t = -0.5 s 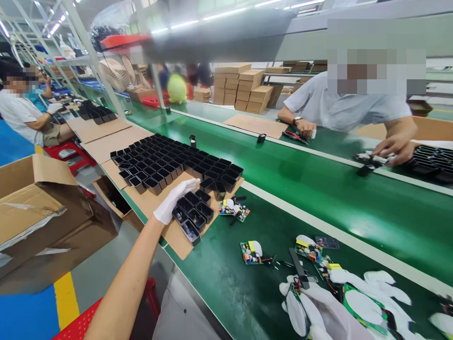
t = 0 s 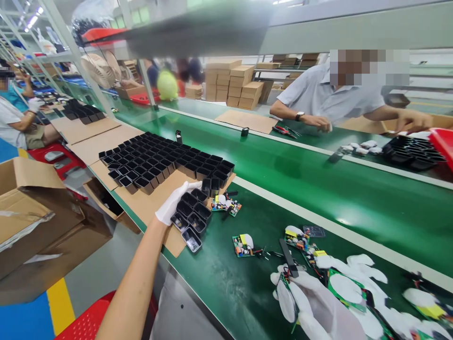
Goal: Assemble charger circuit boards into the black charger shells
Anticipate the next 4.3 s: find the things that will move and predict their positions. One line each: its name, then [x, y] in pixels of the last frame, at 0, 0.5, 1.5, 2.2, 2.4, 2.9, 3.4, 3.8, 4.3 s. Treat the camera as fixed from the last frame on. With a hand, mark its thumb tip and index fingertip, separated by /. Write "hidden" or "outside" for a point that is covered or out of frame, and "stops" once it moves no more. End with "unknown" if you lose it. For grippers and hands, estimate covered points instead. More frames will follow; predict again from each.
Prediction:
black charger shell: [192, 240] [200, 252] [273, 288] [281, 317] [289, 322] [284, 316] [281, 315] stops
circuit board with black plug cap: hidden hidden [304, 309] [321, 337] outside [312, 332] [305, 328] [303, 325] [301, 322]
black charger shell: [197, 223] [205, 235] stops
bunch of black charger shells: [190, 208] [194, 218] stops
left hand: [190, 181]/[206, 183] [190, 247]/[181, 232] [252, 303]/[274, 301] [274, 332]/[282, 289] [275, 334]/[291, 294] stops

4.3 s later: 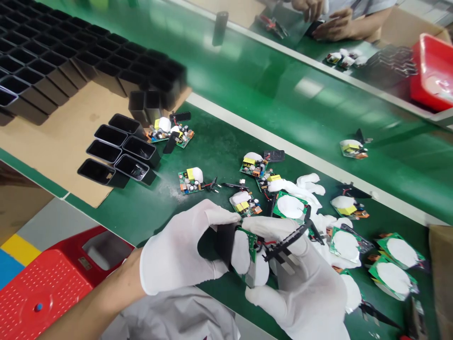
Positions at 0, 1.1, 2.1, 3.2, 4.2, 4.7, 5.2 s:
black charger shell: [223, 244] [220, 249] [224, 248] [218, 245] [215, 248] [212, 246] [180, 250]
circuit board with black plug cap: [245, 253] [237, 258] [250, 265] [236, 254] [232, 251] [230, 249] [195, 289]
left hand: [218, 254]/[239, 220] [228, 258]/[244, 227] [220, 258]/[239, 220] [223, 258]/[238, 223] [225, 254]/[241, 217] [215, 252]/[236, 218] [187, 254]/[199, 223]
right hand: [240, 289]/[249, 238] [246, 263]/[247, 224] [234, 294]/[259, 242] [220, 279]/[241, 230] [214, 276]/[237, 221] [213, 272]/[233, 221] [188, 319]/[204, 265]

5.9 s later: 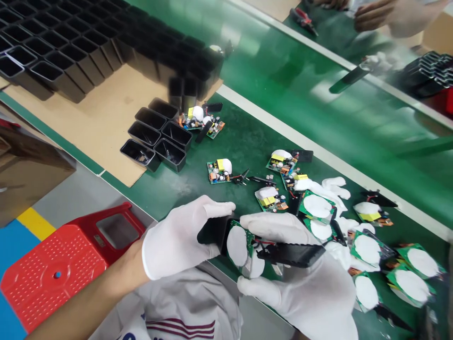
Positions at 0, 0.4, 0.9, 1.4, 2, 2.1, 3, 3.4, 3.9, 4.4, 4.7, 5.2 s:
black charger shell: [214, 234] [215, 233] [215, 233] [216, 234] [214, 237] [214, 237] [211, 230] [217, 228] [211, 229] [214, 226] [214, 223] [243, 247]
circuit board with black plug cap: [241, 247] [237, 243] [237, 242] [237, 241] [231, 241] [229, 241] [226, 232] [223, 226] [219, 223] [220, 225] [218, 222] [224, 222]
left hand: [215, 242]/[234, 208] [217, 246]/[233, 208] [216, 246]/[233, 207] [218, 247]/[233, 208] [223, 252]/[241, 217] [223, 249]/[238, 215] [221, 235]/[224, 228] [211, 229]/[219, 210] [212, 238]/[225, 226] [211, 232]/[213, 209] [209, 233]/[205, 201] [246, 265]/[231, 216]
right hand: [233, 278]/[246, 227] [228, 275]/[240, 225] [227, 272]/[241, 224] [227, 271]/[239, 222] [218, 266]/[235, 218] [234, 251]/[245, 222] [216, 240]/[228, 210] [223, 240]/[219, 221] [227, 253]/[219, 223] [218, 240]/[229, 218] [217, 237]/[219, 216] [262, 257]/[249, 215]

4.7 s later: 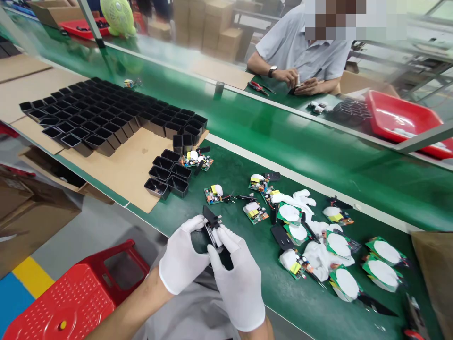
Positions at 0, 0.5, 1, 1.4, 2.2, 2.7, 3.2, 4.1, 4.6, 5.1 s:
black charger shell: [212, 234] [232, 241] [232, 240] [220, 231] [212, 237] [238, 235] [236, 225] [229, 223] [226, 222] [229, 225]
circuit board with black plug cap: [215, 233] [219, 231] [223, 228] [226, 226] [217, 236] hidden hidden hidden [230, 222] [231, 225]
left hand: [210, 245]/[204, 218] [235, 253]/[219, 216] [237, 259]/[220, 210] [196, 218]/[190, 194] [183, 215]/[187, 196] [186, 217]/[188, 197] [189, 217]/[189, 197] [192, 220]/[191, 197] [195, 220]/[192, 196] [195, 222]/[193, 197]
right hand: [216, 244]/[215, 227] [245, 246]/[235, 221] [230, 251]/[232, 229] [232, 246]/[231, 232] [216, 241]/[218, 226] [233, 239]/[238, 227] [238, 238]/[242, 234] unknown

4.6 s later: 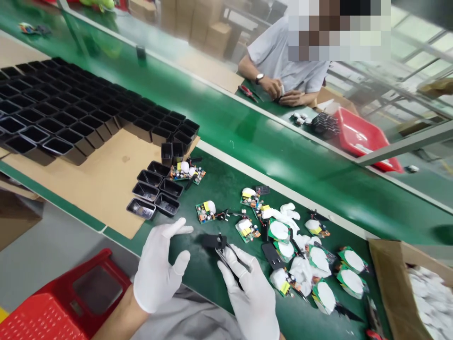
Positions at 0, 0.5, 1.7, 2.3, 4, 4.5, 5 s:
black charger shell: [221, 251] [225, 257] [266, 148] [253, 146] stops
circuit board with black plug cap: [225, 253] [227, 257] [271, 146] [257, 143] stops
black charger shell: [167, 205] [167, 205] [167, 205] [182, 246] [197, 245] [196, 245] [196, 248]
circuit board with black plug cap: [206, 212] [206, 212] [206, 212] [205, 213] [216, 246] [210, 246] hidden
left hand: [188, 254]/[185, 224] [188, 257]/[185, 225] [177, 224]/[175, 219] [186, 250]/[187, 254] [207, 258]/[202, 221] [205, 256]/[202, 221] [206, 262]/[205, 224]
right hand: [228, 267]/[225, 252] [227, 263]/[231, 252] [270, 142]/[272, 148] [200, 221]/[206, 206] [211, 267]/[213, 228] [202, 267]/[204, 241] unknown

